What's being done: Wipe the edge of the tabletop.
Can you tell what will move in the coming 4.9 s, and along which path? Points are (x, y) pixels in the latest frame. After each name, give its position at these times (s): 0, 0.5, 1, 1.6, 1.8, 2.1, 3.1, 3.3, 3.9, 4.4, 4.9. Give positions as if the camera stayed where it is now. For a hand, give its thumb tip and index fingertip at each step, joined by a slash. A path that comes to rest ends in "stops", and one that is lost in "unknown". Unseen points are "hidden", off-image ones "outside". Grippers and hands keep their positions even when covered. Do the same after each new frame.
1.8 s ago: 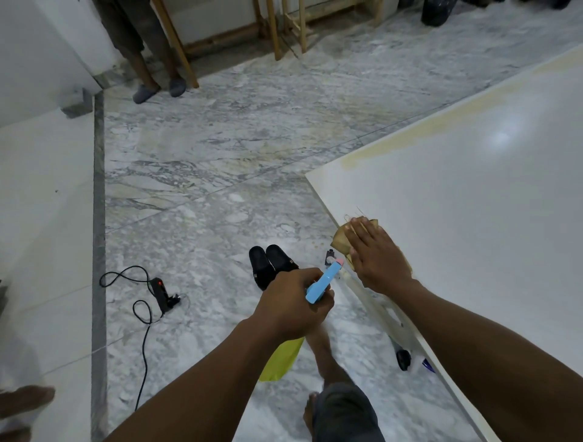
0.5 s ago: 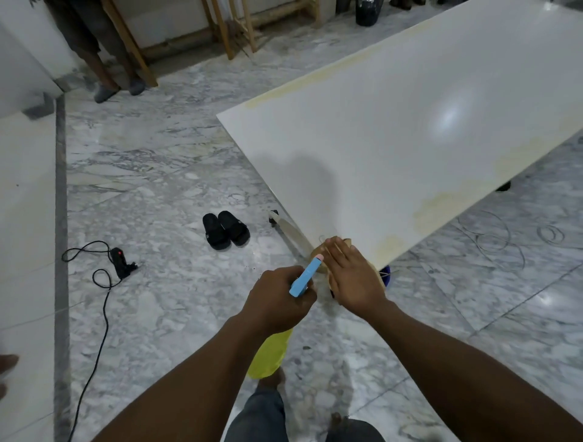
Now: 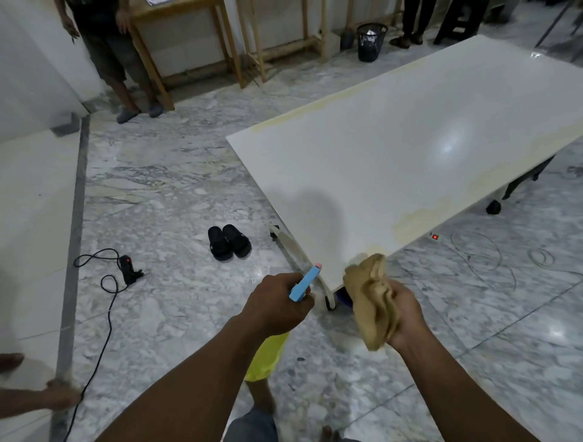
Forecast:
yellow spray bottle with blue nozzle: (277, 328) (238, 282) (179, 181) (195, 186) (197, 195) (214, 225) (289, 304) (267, 275) (268, 262) (364, 326) (465, 348)
tan cleaning cloth: (371, 300) (292, 231) (230, 125) (234, 146) (243, 159) (262, 187) (372, 272) (355, 246) (320, 204) (332, 239) (348, 267)
left hand: (310, 293)/(304, 297) (269, 254)/(263, 261) (198, 161)/(192, 164) (210, 166)/(206, 168) (213, 175)/(208, 176) (230, 200)/(228, 205) (325, 283)/(318, 282) (310, 266)/(296, 267) (283, 235)/(277, 240) (344, 285)/(343, 299) (422, 311)/(428, 323)
right hand: (369, 276)/(366, 274) (305, 207)/(281, 219) (222, 113)/(225, 116) (234, 159)/(225, 140) (242, 169)/(232, 151) (261, 191)/(254, 181) (387, 258)/(357, 253) (375, 225)/(346, 230) (318, 188)/(309, 202) (324, 235)/(322, 247) (375, 273)/(339, 276)

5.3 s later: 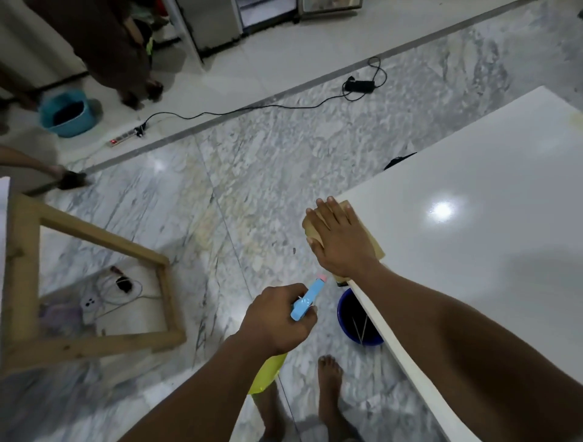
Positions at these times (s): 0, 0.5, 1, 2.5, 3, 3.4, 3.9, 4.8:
yellow spray bottle with blue nozzle: (279, 344) (296, 396) outside hidden hidden hidden hidden hidden
tan cleaning cloth: (342, 237) (365, 273) (441, 386) outside outside hidden hidden hidden
left hand: (313, 307)/(304, 309) (333, 355)/(324, 354) outside unknown
right hand: (315, 241)/(315, 215) (340, 277)/(335, 247) (406, 385)/(401, 345) outside outside unknown

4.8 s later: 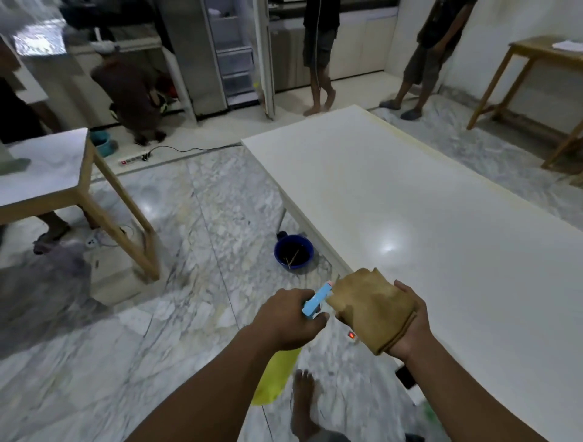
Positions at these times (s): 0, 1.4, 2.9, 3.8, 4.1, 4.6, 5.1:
yellow spray bottle with blue nozzle: (286, 347) (203, 165) (289, 269) outside outside outside outside
tan cleaning cloth: (373, 308) (241, 144) (343, 253) outside outside outside outside
left hand: (328, 313)/(313, 317) (219, 152)/(217, 158) (319, 250)/(312, 256) outside outside outside outside
right hand: (396, 281)/(361, 284) (240, 149)/(237, 144) (345, 262)/(332, 245) outside outside outside outside

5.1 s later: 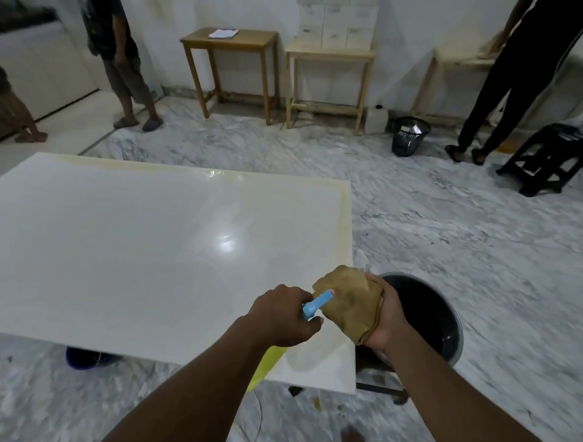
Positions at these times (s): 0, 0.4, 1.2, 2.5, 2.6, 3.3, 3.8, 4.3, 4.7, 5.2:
yellow spray bottle with blue nozzle: (281, 344) (304, 267) (319, 225) outside outside (302, 345) (310, 260) (305, 267) (274, 360) outside
tan cleaning cloth: (350, 302) (354, 207) (340, 192) (313, 407) (315, 423) (358, 286) (339, 204) (339, 230) (329, 315) outside
left hand: (320, 317)/(305, 319) (330, 233)/(320, 240) (334, 203)/(329, 206) (291, 440)/outside outside (328, 309)/(320, 316) (326, 234)/(322, 237) (321, 242)/(319, 244) (302, 320)/(296, 326) outside
right hand: (365, 276)/(337, 285) (352, 191)/(346, 198) (336, 191)/(340, 182) (301, 433)/(314, 399) outside/(306, 412) (361, 271)/(352, 268) (337, 195)/(339, 196) (336, 236)/(339, 226) (323, 323)/(329, 305) outside

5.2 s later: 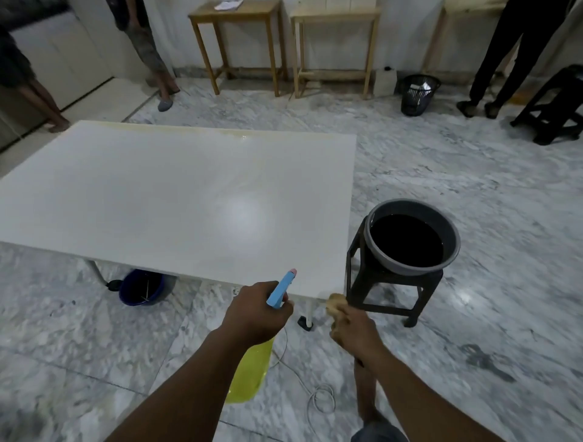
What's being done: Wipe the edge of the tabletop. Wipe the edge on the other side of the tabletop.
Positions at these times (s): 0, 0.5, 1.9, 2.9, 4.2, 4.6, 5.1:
yellow spray bottle with blue nozzle: (259, 342) (273, 330) (296, 283) (273, 410) (525, 162) (518, 108) (486, 78)
tan cleaning cloth: (337, 306) (321, 255) (336, 203) (374, 324) (570, 112) (553, 69) (493, 57)
left hand: (288, 300)/(280, 308) (307, 291)/(296, 292) (308, 243)/(301, 246) (304, 355)/(293, 352) (548, 145)/(544, 144) (540, 89)/(531, 91) (500, 58)/(490, 63)
right hand: (336, 324)/(332, 308) (336, 236)/(309, 244) (348, 209)/(337, 196) (384, 317)/(362, 316) outside/(556, 109) (567, 53)/(539, 67) (502, 47)/(480, 53)

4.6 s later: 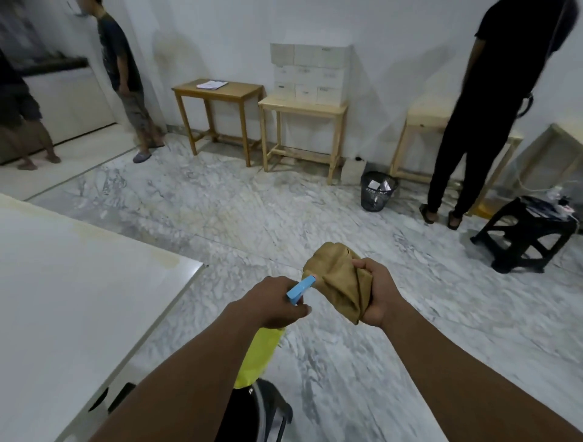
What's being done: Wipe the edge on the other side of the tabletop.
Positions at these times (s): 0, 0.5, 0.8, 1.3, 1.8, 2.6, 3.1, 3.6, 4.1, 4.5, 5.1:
yellow spray bottle with blue nozzle: (270, 332) (288, 258) (241, 220) (175, 191) (109, 165) outside outside outside outside (23, 190) (38, 203)
tan cleaning cloth: (340, 279) (325, 224) (265, 186) (186, 157) (111, 142) outside outside outside outside (13, 209) (34, 217)
left hand: (310, 307)/(297, 308) (314, 235)/(305, 237) (260, 202)/(253, 205) (183, 173)/(177, 176) (109, 148)/(105, 156) outside outside outside outside (11, 183)/(9, 188) (22, 195)/(20, 201)
right hand: (350, 265)/(331, 268) (333, 216)/(316, 215) (272, 177)/(257, 184) (187, 146)/(175, 154) (106, 132)/(99, 142) outside outside outside outside (17, 211)/(5, 216) (44, 219)/(28, 222)

